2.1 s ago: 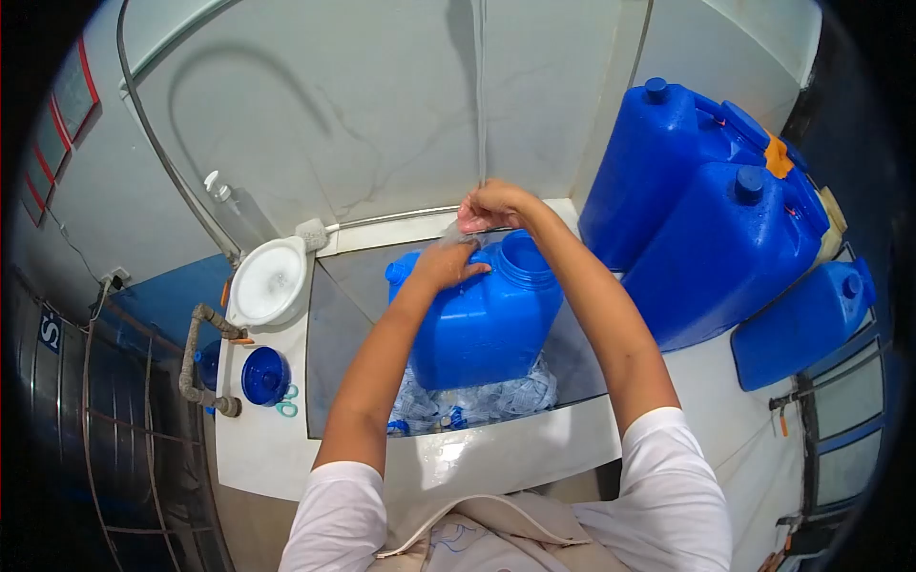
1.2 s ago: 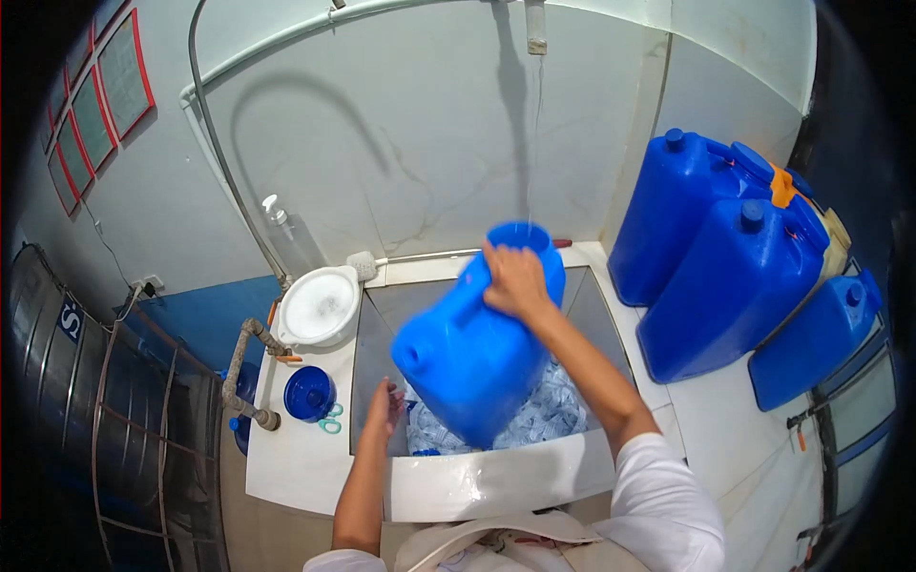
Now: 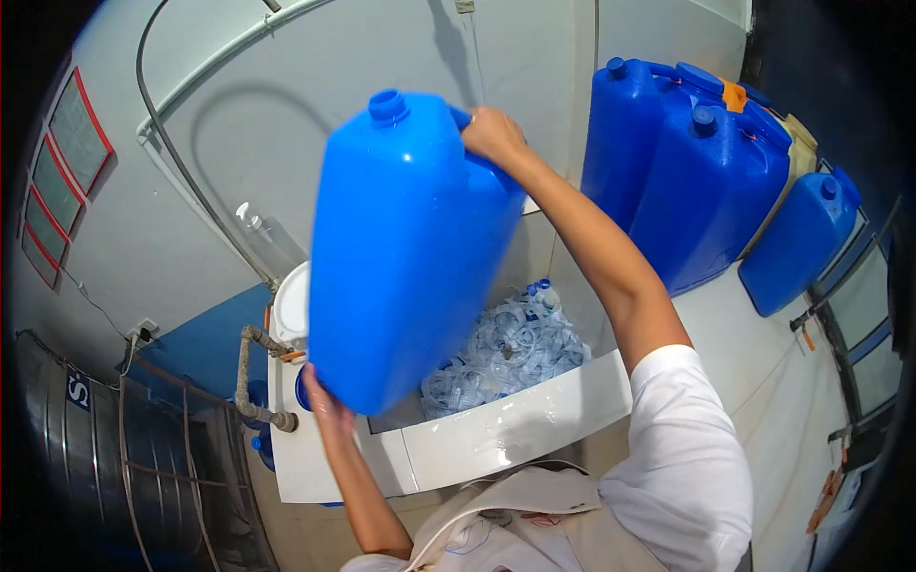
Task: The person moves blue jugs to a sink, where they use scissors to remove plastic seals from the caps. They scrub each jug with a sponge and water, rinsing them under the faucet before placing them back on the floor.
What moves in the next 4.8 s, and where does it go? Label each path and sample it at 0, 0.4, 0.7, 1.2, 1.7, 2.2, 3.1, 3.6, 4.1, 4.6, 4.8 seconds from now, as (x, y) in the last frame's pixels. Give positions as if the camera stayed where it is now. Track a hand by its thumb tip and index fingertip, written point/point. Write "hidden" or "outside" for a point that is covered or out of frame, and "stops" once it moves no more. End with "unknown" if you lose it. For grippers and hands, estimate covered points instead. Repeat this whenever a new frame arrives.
blue plastic jug with dark blue lid: (405, 250) (383, 231) (389, 254) (384, 245) (424, 258) (494, 198) (504, 302) (498, 300) (494, 292) (514, 282) (514, 285)
left hand: (303, 361)/(322, 350) (273, 354)/(296, 342) (264, 370)/(288, 358) (262, 361)/(284, 350) (272, 261)/(264, 247) (558, 104)/(510, 60) (471, 253)/(459, 237) (485, 283)/(469, 273) (478, 271)/(460, 272) (509, 227)/(495, 219) (509, 233)/(494, 230)
right hand: (445, 131)/(470, 128) (447, 118)/(469, 120) (444, 134)/(462, 133) (441, 131)/(457, 131) (501, 226)/(492, 225) (486, 251)/(476, 247) (508, 239)/(504, 212) (482, 200)/(479, 208) (492, 200)/(487, 205) (483, 187)/(476, 194) (484, 182)/(479, 188)

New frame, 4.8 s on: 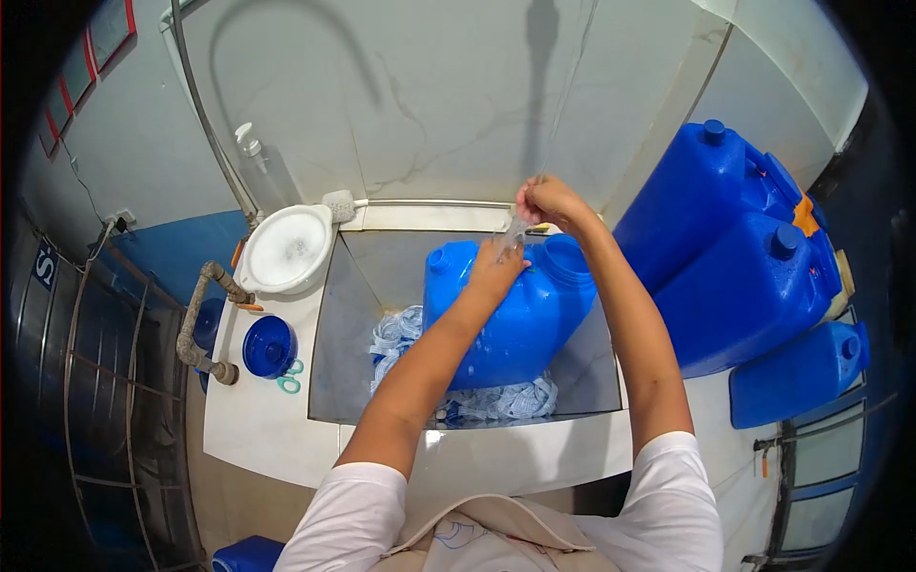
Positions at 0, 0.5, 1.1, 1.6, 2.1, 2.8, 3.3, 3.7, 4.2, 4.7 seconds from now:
blue plastic jug with dark blue lid: (510, 317) (481, 336) (439, 262) (408, 256) (397, 284) (341, 241) (379, 225) (361, 228) (381, 228) (397, 259)
left hand: (526, 258)/(510, 249) (448, 292)/(452, 295) (330, 336)/(362, 331) (272, 342)/(299, 331) (265, 350)/(286, 338) (205, 318)/(226, 303) (240, 306)/(257, 296) (214, 309)/(238, 295) (238, 312)/(262, 300) (247, 331)/(270, 319)
right hand: (522, 196)/(514, 200) (497, 281)/(502, 238) (526, 108)/(530, 86) (540, 115)/(546, 121) (531, 123)/(547, 124) (528, 97)/(534, 103) (541, 111)/(552, 118) (529, 106)/(548, 115) (533, 115)/(553, 119) (506, 140)/(530, 152)

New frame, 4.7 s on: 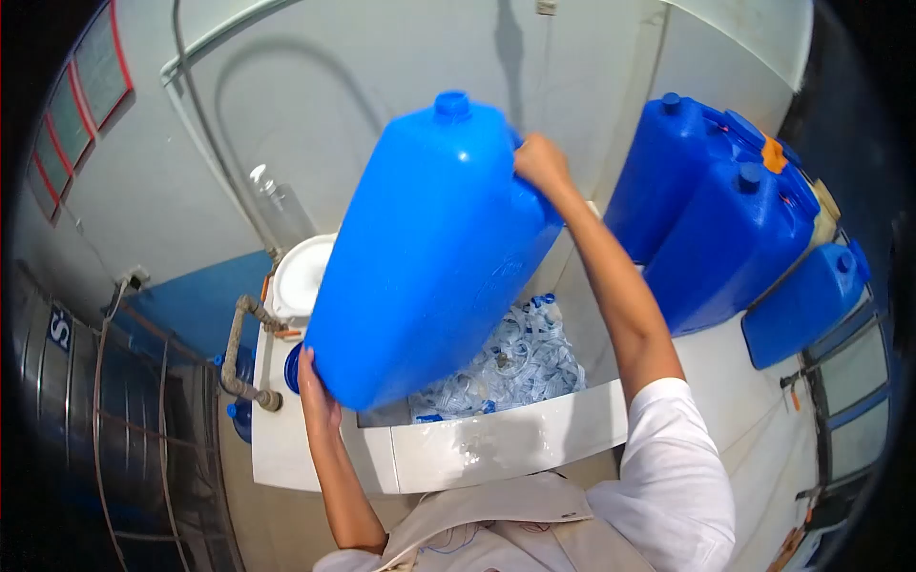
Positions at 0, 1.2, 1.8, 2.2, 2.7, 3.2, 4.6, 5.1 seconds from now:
blue plastic jug with dark blue lid: (426, 257) (535, 244) (531, 246) (540, 241) (553, 234) (568, 226) (548, 330) (573, 335)
small dark blue screw cap: (316, 370) (316, 370) (316, 370) (316, 370) (316, 370) hidden (326, 332) (526, 254)
left hand: (296, 344)/(314, 334) (269, 317)/(273, 319) (251, 309)/(255, 306) (254, 306)/(248, 303) (266, 312)/(256, 307) (256, 267)/(270, 251) (324, 325)/(320, 324) (530, 246)/(532, 247)
right hand: (499, 145)/(520, 152) (496, 316)/(506, 296) (501, 314)/(511, 294) unknown

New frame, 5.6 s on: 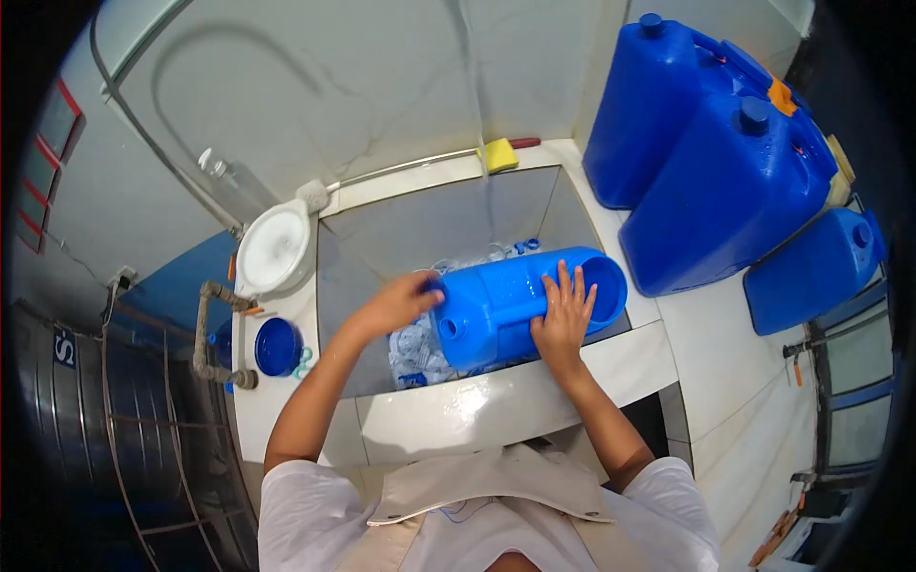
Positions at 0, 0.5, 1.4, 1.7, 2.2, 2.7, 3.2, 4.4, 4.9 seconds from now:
large dark blue lid: (278, 346) (278, 346) (278, 346) (278, 346) (278, 346) (278, 346) (295, 316) (457, 165) (481, 174)
small dark blue screw cap: (434, 290) (433, 342) (429, 343) (433, 344) (429, 342) (432, 342) (470, 332) (470, 332) (435, 328)
left hand: (443, 288)/(439, 283) (441, 346)/(421, 336) (442, 343)/(413, 338) (432, 325)/(415, 356) (437, 360)/(423, 340) (431, 362)/(421, 330) (320, 321)/(314, 319) (462, 202)/(466, 196) (553, 309)/(545, 294)
right hand: (545, 310)/(547, 275) (526, 329)/(526, 291) (526, 329)/(522, 305) (525, 329)/(521, 309) (524, 329)/(521, 309) (528, 326)/(523, 306) (525, 212)/(518, 213) (486, 184)/(473, 175) (488, 206)/(473, 196)

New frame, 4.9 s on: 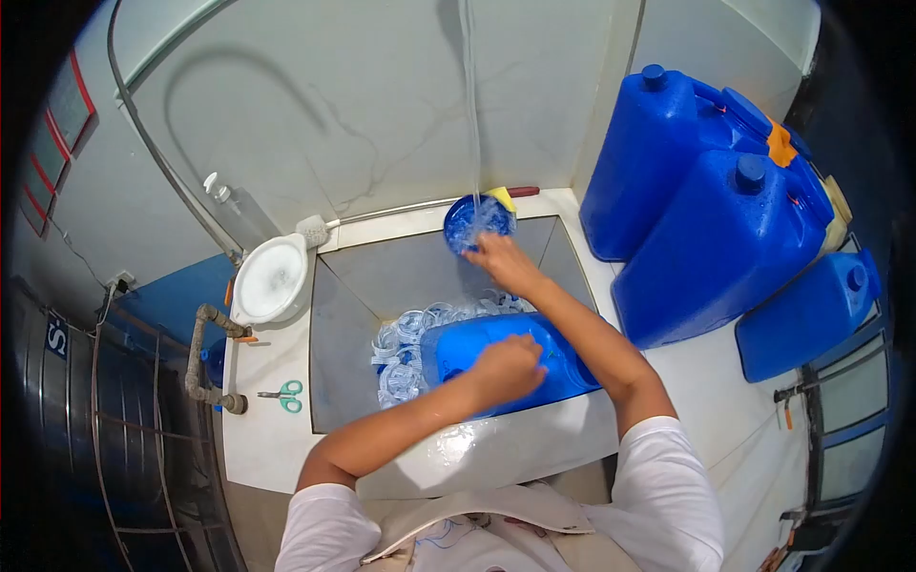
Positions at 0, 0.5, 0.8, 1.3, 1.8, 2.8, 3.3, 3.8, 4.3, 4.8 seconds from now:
blue plastic jug with dark blue lid: (508, 357) (480, 353) (466, 348) (463, 339) (472, 345) (703, 418) (778, 363) (757, 407) stops
large dark blue lid: (477, 226) (473, 215) (519, 231) (510, 310) (501, 336) hidden (885, 332) hidden hidden hidden
small dark blue screw cap: (423, 376) (389, 370) (370, 362) (366, 353) (375, 374) hidden hidden hidden hidden hidden
left hand: (539, 364)/(533, 349) (478, 368)/(467, 351) (453, 357)/(440, 342) (450, 340)/(437, 325) (460, 355)/(450, 343) (823, 392)/(830, 326) (884, 328)/(880, 301) (495, 518)/(498, 509) outside outside
right hand: (482, 258)/(468, 248) (476, 250)/(464, 239) (533, 204)/(538, 197) (514, 281)/(521, 256) (478, 293)/(503, 251) (761, 508)/(793, 485) (776, 403)/(793, 392) (522, 517)/(516, 501) outside outside

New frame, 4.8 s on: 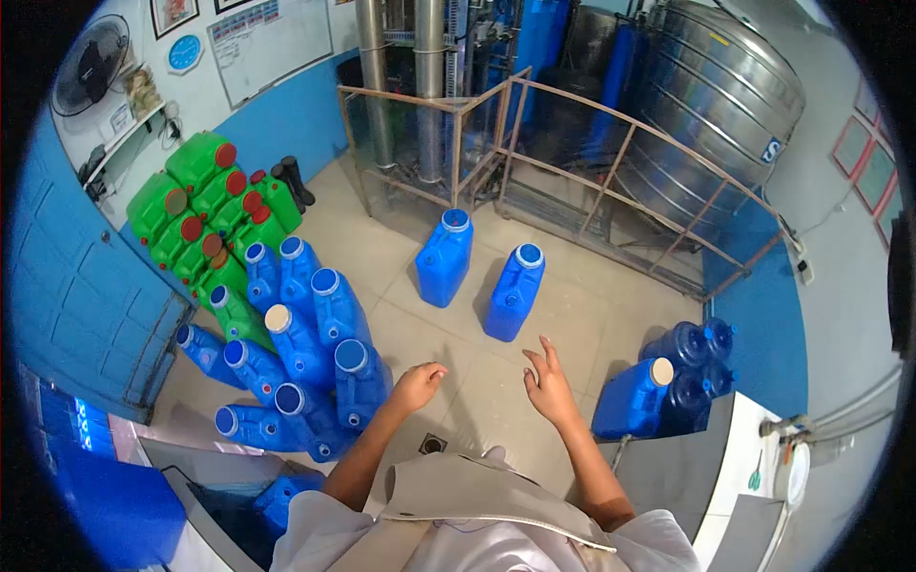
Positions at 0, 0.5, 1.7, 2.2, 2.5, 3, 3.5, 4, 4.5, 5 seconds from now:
blue jug with white-rimmed lid: (512, 295) (512, 295) (518, 292) (507, 264) (486, 265) (502, 307) (783, 370) (769, 558) outside outside
left hand: (442, 372)/(446, 369) (495, 339)/(498, 338) (499, 245)/(497, 245) (511, 233)/(505, 244) (498, 223)/(491, 245) (532, 282)/(523, 299) (816, 395)/(809, 383) (804, 547)/(810, 537) outside outside
right hand: (530, 368)/(528, 350) (597, 345)/(594, 331) (511, 268)/(511, 273) (505, 241)/(502, 241) (495, 232)/(491, 239) (568, 222)/(562, 227) (820, 452)/(820, 441) unknown

